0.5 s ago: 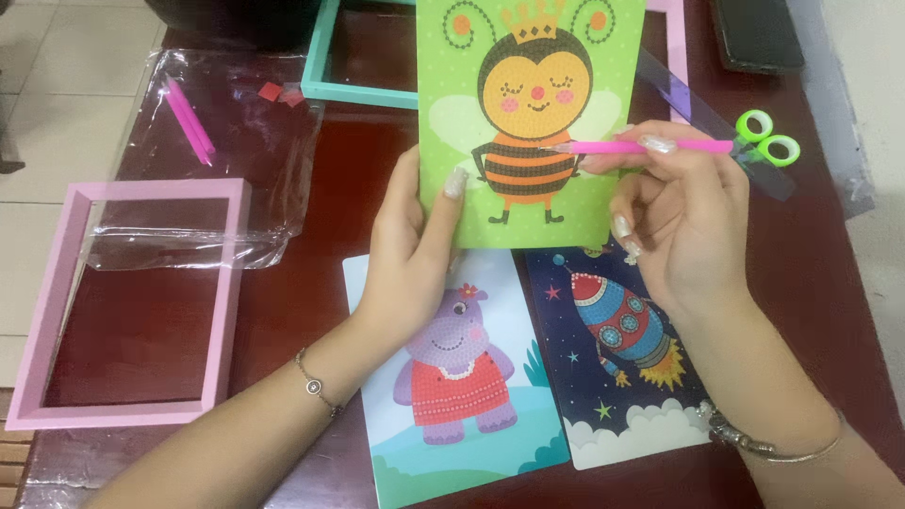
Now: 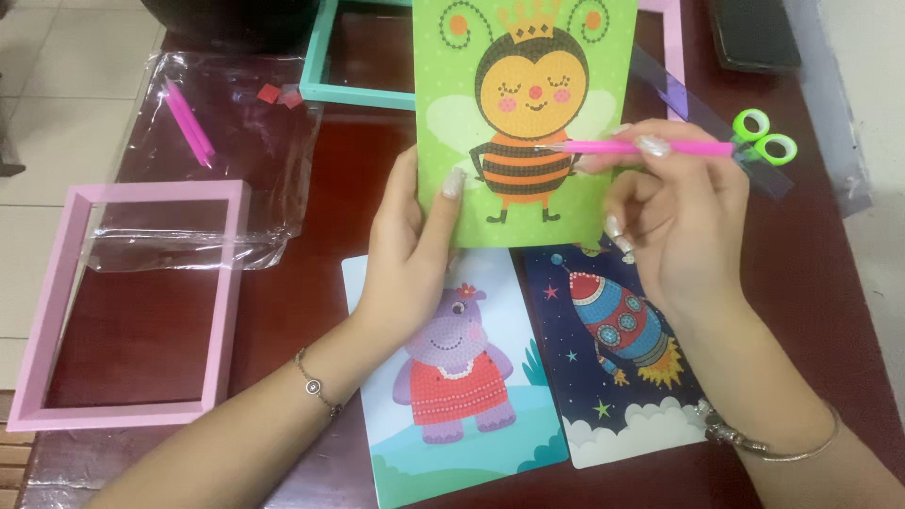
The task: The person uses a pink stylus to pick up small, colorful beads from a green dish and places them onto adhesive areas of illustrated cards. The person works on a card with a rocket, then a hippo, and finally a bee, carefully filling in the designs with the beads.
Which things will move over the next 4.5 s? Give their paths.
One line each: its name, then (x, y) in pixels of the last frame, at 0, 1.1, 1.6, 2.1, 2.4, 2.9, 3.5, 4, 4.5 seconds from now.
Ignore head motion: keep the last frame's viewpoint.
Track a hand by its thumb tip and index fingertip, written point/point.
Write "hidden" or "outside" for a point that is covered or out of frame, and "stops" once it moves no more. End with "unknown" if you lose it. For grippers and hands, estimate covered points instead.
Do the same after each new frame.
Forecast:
green bee picture card: (523, 113) (528, 112) (529, 113) (528, 112) (528, 112) (527, 112) (526, 113) (436, 61) (437, 63)
pink stylus pen: (636, 147) (636, 193) (631, 195) (629, 194) (628, 194) (631, 195) (617, 196) (641, 149) (608, 160)
left hand: (455, 181)/(461, 147) (455, 184)/(458, 143) (457, 183)/(457, 140) (455, 183)/(458, 140) (453, 182)/(457, 138) (455, 182)/(458, 141) (455, 183)/(458, 140) (396, 156)/(395, 139) (396, 159)/(393, 139)
right hand: (642, 145)/(616, 147) (633, 189)/(604, 181) (628, 191)/(598, 188) (621, 190)/(595, 184) (620, 190)/(595, 182) (624, 191)/(598, 181) (613, 192)/(584, 189) (636, 131)/(632, 149) (598, 152)/(595, 159)

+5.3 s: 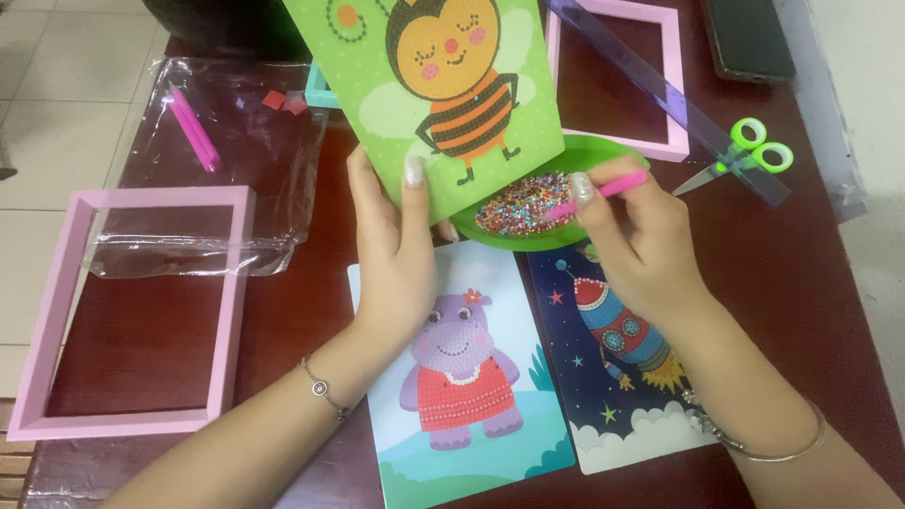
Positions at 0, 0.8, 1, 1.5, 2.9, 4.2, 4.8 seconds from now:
green bee picture card: (452, 75) (452, 73) (453, 74) (452, 76) (535, 92) (443, 80) (411, 86)
pink stylus pen: (595, 197) (591, 195) (593, 196) (657, 158) (641, 190) (680, 191) (542, 276)
left hand: (411, 167)/(409, 150) (414, 165)/(412, 147) (414, 168)/(410, 148) (414, 171)/(409, 147) (463, 192)/(464, 163) (404, 167)/(392, 127) (429, 177)/(387, 143)
right hand: (581, 191)/(577, 203) (580, 187)/(577, 200) (579, 190)/(575, 201) (670, 133)/(666, 152) (646, 211)/(634, 183) (693, 175)/(670, 189) (538, 270)/(524, 290)

